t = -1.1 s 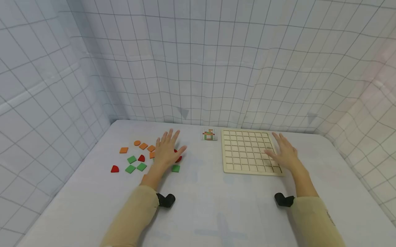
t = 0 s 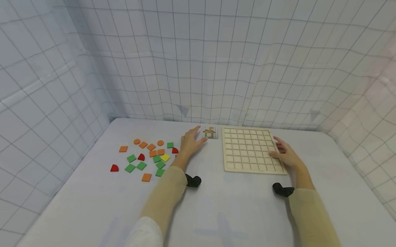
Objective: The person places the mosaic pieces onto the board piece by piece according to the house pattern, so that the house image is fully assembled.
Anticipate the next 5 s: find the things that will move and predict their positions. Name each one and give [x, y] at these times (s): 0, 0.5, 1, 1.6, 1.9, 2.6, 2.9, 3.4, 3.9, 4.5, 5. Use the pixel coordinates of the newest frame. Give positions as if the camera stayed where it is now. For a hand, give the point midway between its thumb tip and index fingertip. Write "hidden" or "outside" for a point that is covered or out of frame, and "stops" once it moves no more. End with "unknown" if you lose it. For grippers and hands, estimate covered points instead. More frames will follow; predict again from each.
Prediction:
house pattern card: [210, 132] [210, 133] [210, 132] [210, 133] [210, 136] [210, 139] [210, 139] [209, 144] [208, 152] [207, 160] [205, 168]
wooden grid board: [252, 150] [252, 150] [252, 150] [252, 150] [252, 151] [252, 154] [252, 154] [252, 157] [252, 164] [252, 171] [251, 178]
left hand: [198, 132] [199, 133] [199, 133] [199, 135] [199, 138] [199, 138] [199, 138] [199, 143] [198, 152] [196, 160] [194, 167]
right hand: [265, 144] [264, 146] [264, 148] [264, 149] [264, 150] [264, 153] [265, 153] [265, 155] [266, 162] [267, 169] [267, 176]

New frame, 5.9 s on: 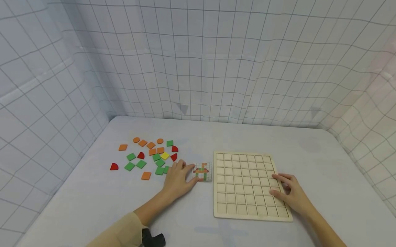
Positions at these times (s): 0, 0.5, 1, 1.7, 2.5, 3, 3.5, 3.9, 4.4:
green square tile: [166, 169] [166, 169] [166, 169] [166, 169] [166, 169] [167, 168] [167, 168] [177, 164] [212, 168]
left hand: [190, 172] [190, 171] [189, 168] [184, 165] [159, 170] [161, 169] [161, 169] [170, 165] [205, 170]

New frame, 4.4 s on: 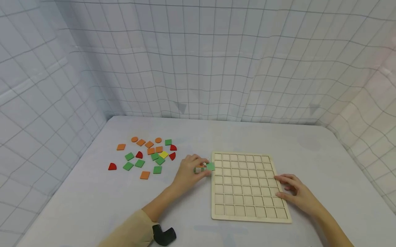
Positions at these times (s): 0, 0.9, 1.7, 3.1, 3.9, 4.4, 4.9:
green square tile: [210, 167] [253, 187] [257, 191] stops
left hand: [204, 169] [246, 188] [251, 191] [212, 172] [153, 171] stops

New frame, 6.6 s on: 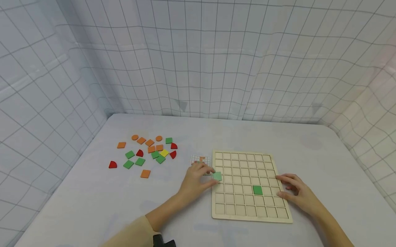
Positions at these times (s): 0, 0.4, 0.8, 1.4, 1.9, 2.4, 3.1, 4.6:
green square tile: [217, 176] [243, 190] [256, 198] [260, 200] stops
left hand: [210, 178] [236, 191] [249, 199] [253, 201] [254, 201] [252, 198] [200, 164] [153, 161]

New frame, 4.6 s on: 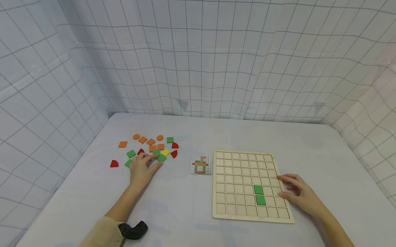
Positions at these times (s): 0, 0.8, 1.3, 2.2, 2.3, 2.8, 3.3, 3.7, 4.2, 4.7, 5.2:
green square tile: [161, 158] [163, 156] [196, 164] [251, 201] [256, 205] [263, 212] stops
left hand: [154, 161] [156, 158] [188, 166] [244, 201] [248, 205] [255, 212] [255, 210] [255, 211] [255, 210] [256, 211] [233, 188]

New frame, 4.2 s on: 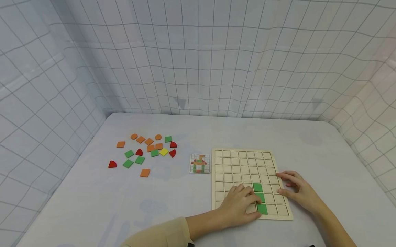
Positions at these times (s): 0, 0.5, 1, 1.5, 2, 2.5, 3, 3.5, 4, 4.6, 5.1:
orange square tile: [145, 172] [145, 172] [145, 172] [145, 172] [145, 172] [145, 172] [145, 173] [156, 170] [191, 170] [230, 189] [249, 206]
left hand: [254, 208] [255, 209] [232, 186] [175, 172] [142, 175] [136, 175] [137, 174] [148, 170] [183, 171] [223, 191] [241, 207]

